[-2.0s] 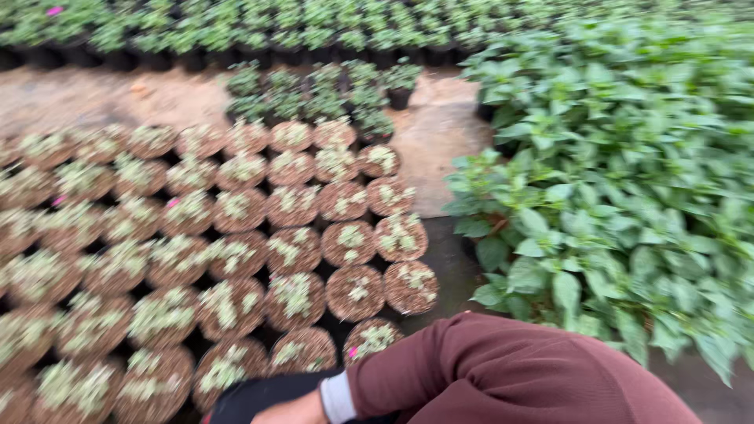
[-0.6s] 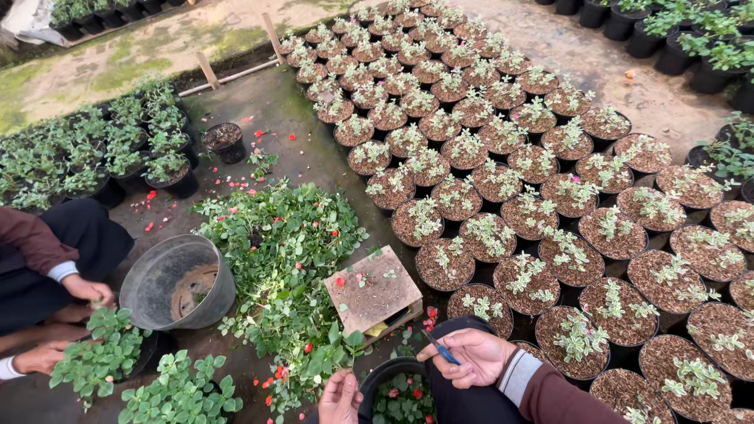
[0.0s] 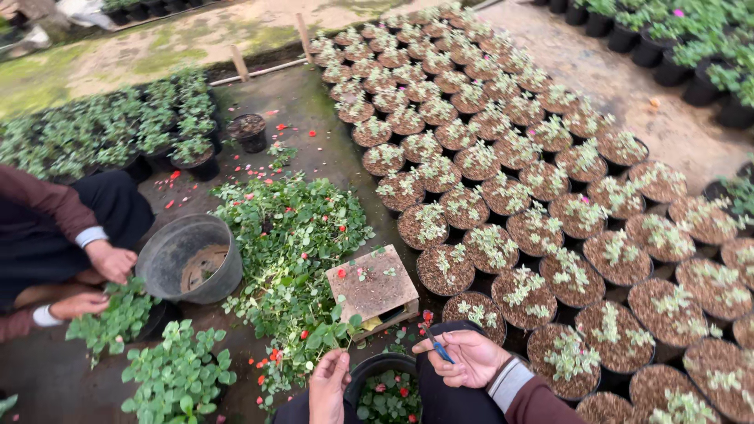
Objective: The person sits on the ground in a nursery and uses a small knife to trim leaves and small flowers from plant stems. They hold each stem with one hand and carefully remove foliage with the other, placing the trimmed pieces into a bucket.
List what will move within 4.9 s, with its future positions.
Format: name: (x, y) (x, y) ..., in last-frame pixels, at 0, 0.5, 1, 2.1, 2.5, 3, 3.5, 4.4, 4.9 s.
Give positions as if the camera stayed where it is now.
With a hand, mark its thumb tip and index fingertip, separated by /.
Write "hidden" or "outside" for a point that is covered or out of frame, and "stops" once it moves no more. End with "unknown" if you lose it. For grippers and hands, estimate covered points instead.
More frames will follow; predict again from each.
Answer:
small blue-handled knife: (437, 346) (432, 344) hidden (383, 372) (379, 373) hidden hidden hidden (421, 394)
leafy green stem with pale buds: (333, 333) (336, 323) (336, 339) (354, 353) (342, 355) (349, 357) (343, 357) (350, 362) (331, 362)
left hand: (345, 357)/(346, 353) (341, 349)/(344, 342) (348, 372)/(351, 365) (359, 383)/(350, 382) (347, 386)/(339, 386) (354, 389)/(345, 389) (353, 396)/(357, 396) (363, 400)/(361, 396) (351, 399)/(349, 389)
right hand: (446, 335)/(418, 350) (434, 335)/(410, 341) (408, 358)/(385, 349) (381, 373)/(368, 356) (386, 382)/(367, 357) (385, 376)/(372, 359) (394, 396)/(367, 368) (401, 367)/(381, 356) (414, 405)/(394, 365)

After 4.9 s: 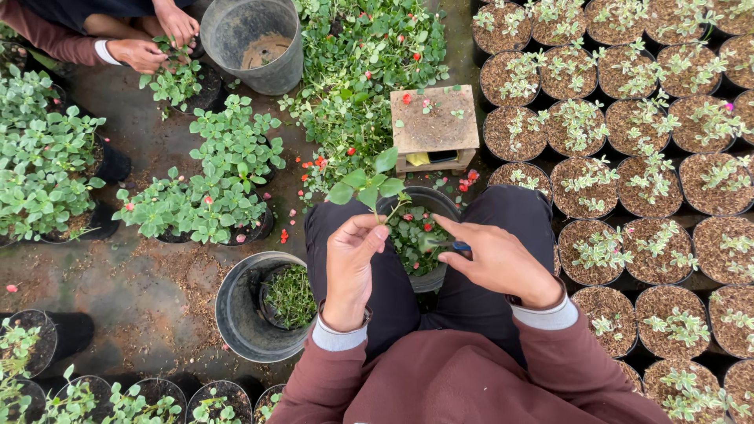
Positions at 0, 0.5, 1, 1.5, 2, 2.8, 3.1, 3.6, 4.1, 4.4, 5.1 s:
small blue-handled knife: (454, 247) (379, 244) (280, 287) (246, 309) hidden hidden hidden hidden (436, 230) (438, 237) hidden
leafy green stem with pale buds: (371, 190) (333, 211) (251, 272) (206, 302) (254, 265) (388, 217) (427, 217) (416, 209) (394, 201) (379, 197) (399, 208)
left hand: (383, 229)/(382, 221) (349, 243)/(338, 236) (275, 295)/(263, 291) (241, 324)/(234, 318) (257, 305)/(262, 295) (367, 249)/(364, 234) (413, 237)/(415, 232) (408, 229)/(410, 221) (399, 224)/(406, 214) (388, 223)/(389, 216) (402, 233)/(399, 228)
right hand: (444, 254)/(434, 213) (386, 252)/(367, 233) (292, 289)/(277, 279) (256, 312)/(240, 306) (278, 297)/(261, 289) (403, 250)/(385, 240) (432, 249)/(417, 237) (442, 244)/(426, 232) (414, 233)/(413, 224) (421, 239)/(416, 223) (425, 236)/(409, 215)

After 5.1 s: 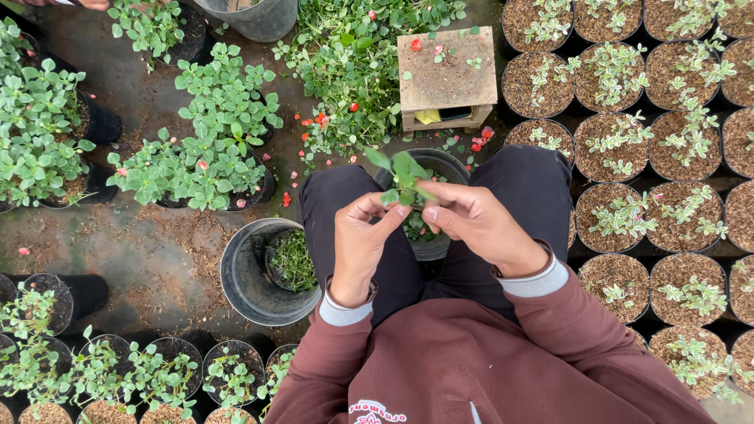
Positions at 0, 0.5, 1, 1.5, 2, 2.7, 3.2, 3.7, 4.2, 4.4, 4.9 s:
leafy green stem with pale buds: (403, 180) (408, 186) (409, 185) (409, 178) (400, 179) (402, 184) (404, 185) (422, 195) (420, 193) (429, 185) (407, 179)
left hand: (406, 208)/(403, 202) (407, 212)/(404, 210) (405, 211)/(401, 210) (398, 207)/(402, 201) (396, 207)/(403, 208) (396, 210)/(400, 211) (393, 213)/(397, 214) (403, 218)/(401, 214) (402, 222)/(398, 217) (393, 217)/(389, 211) (377, 208)/(370, 203)
right hand: (431, 213)/(415, 188) (432, 211)/(416, 190) (435, 206)/(421, 189) (438, 206)/(416, 188) (432, 200)/(408, 183) (431, 206)/(414, 195) (440, 203)/(420, 190) (438, 216)/(417, 195) (449, 199)/(435, 179) (471, 189)/(456, 170) (493, 181)/(473, 164)

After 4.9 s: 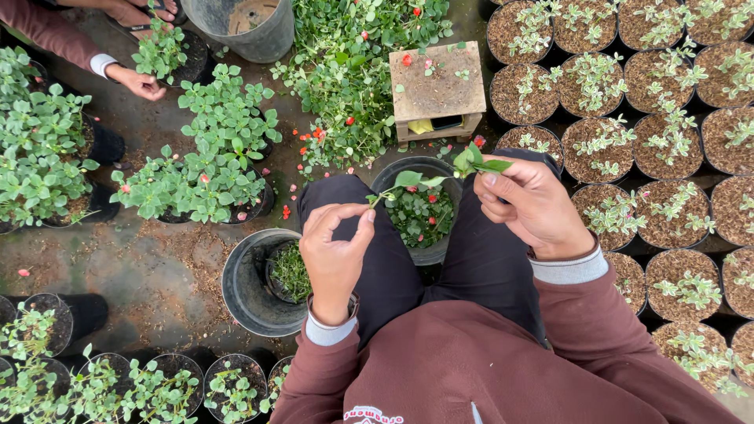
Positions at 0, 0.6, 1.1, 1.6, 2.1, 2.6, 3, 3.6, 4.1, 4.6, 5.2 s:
small blue-handled knife: hidden (466, 208) (500, 183) (539, 170) (529, 153) (520, 152) (513, 149) (504, 152) hidden hidden hidden
leafy stem with red flower: hidden hidden hidden hidden hidden hidden (312, 132) (297, 72) (334, 77) (353, 103) (366, 100)
left hand: (371, 215)/(364, 210) (378, 216)/(370, 212) (378, 202)/(371, 197) (302, 169)/(302, 170) (304, 146)/(303, 140) (308, 136)/(306, 131) (312, 144)/(309, 147) (299, 121)/(307, 119) (356, 149)/(353, 130) (363, 176)/(363, 159) (374, 181)/(377, 166)
right hand: (481, 185)/(461, 170) (446, 211)/(438, 187) (479, 183)/(476, 157) (519, 157)/(523, 159) (515, 141)/(513, 159) (505, 138)/(501, 152) (500, 134)/(497, 148) (490, 136)/(491, 142) (435, 166)/(419, 144) (410, 175)/(393, 146) (402, 191)/(386, 161)

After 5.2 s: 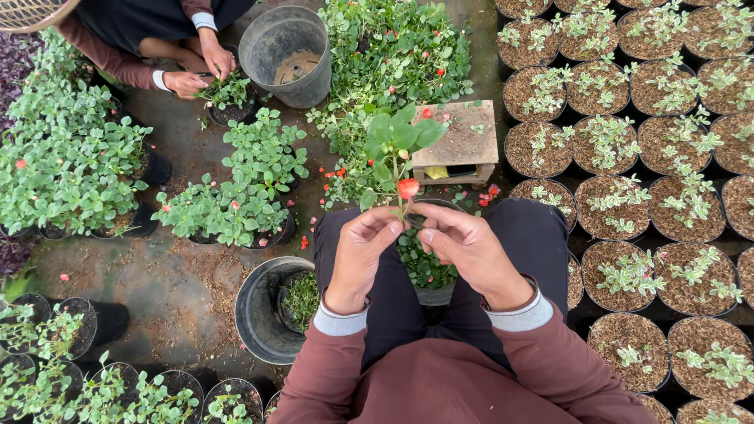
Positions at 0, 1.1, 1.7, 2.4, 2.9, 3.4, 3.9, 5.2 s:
leafy stem with red flower: (398, 153) (397, 166) (407, 178) (395, 216) (407, 212) (394, 199) (404, 197) (415, 203)
left hand: (398, 226)/(402, 212) (406, 233)/(399, 220) (414, 236)/(406, 221) (415, 246)/(410, 235) (418, 249)/(410, 238) (407, 236)/(404, 225) (410, 240)/(394, 224) (423, 250)/(411, 225)
right hand: (425, 237)/(412, 208) (438, 234)/(423, 213) (434, 234)/(421, 218) (439, 259)/(421, 224) (449, 253)/(428, 230) (456, 238)/(443, 211) (432, 250)/(421, 219) (425, 223)/(422, 212)

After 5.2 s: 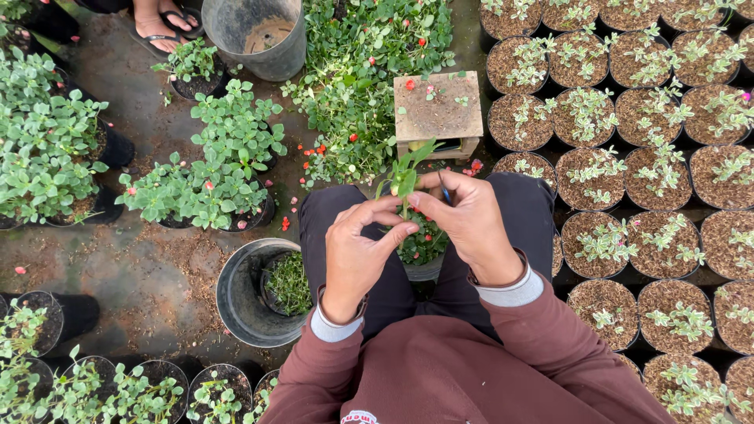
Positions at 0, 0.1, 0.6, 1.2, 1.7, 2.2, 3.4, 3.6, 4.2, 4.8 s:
small blue-handled knife: (445, 194) (445, 194) (444, 186) hidden hidden hidden hidden hidden (471, 224) (476, 220)
leafy stem with red flower: (404, 177) (406, 176) (417, 171) (413, 177) (425, 185) (426, 187) (440, 198) (435, 202) (436, 203) (436, 210)
left hand: (413, 225)/(400, 200) (414, 224)/(400, 201) (401, 196)/(405, 190) (400, 202)/(406, 205) (407, 207)/(410, 209) (407, 209)/(409, 210) (419, 224)/(412, 216) (418, 225)/(411, 217) (408, 212)/(401, 209) (420, 218)/(411, 215)
right hand: (415, 197)/(411, 186) (413, 198)/(409, 188) (418, 190)/(416, 183) (452, 217)/(426, 192) (446, 223)/(425, 195) (446, 220)/(428, 202) (468, 212)/(443, 196) (469, 210)/(448, 196) (468, 235)/(454, 159) (461, 221)/(432, 188)

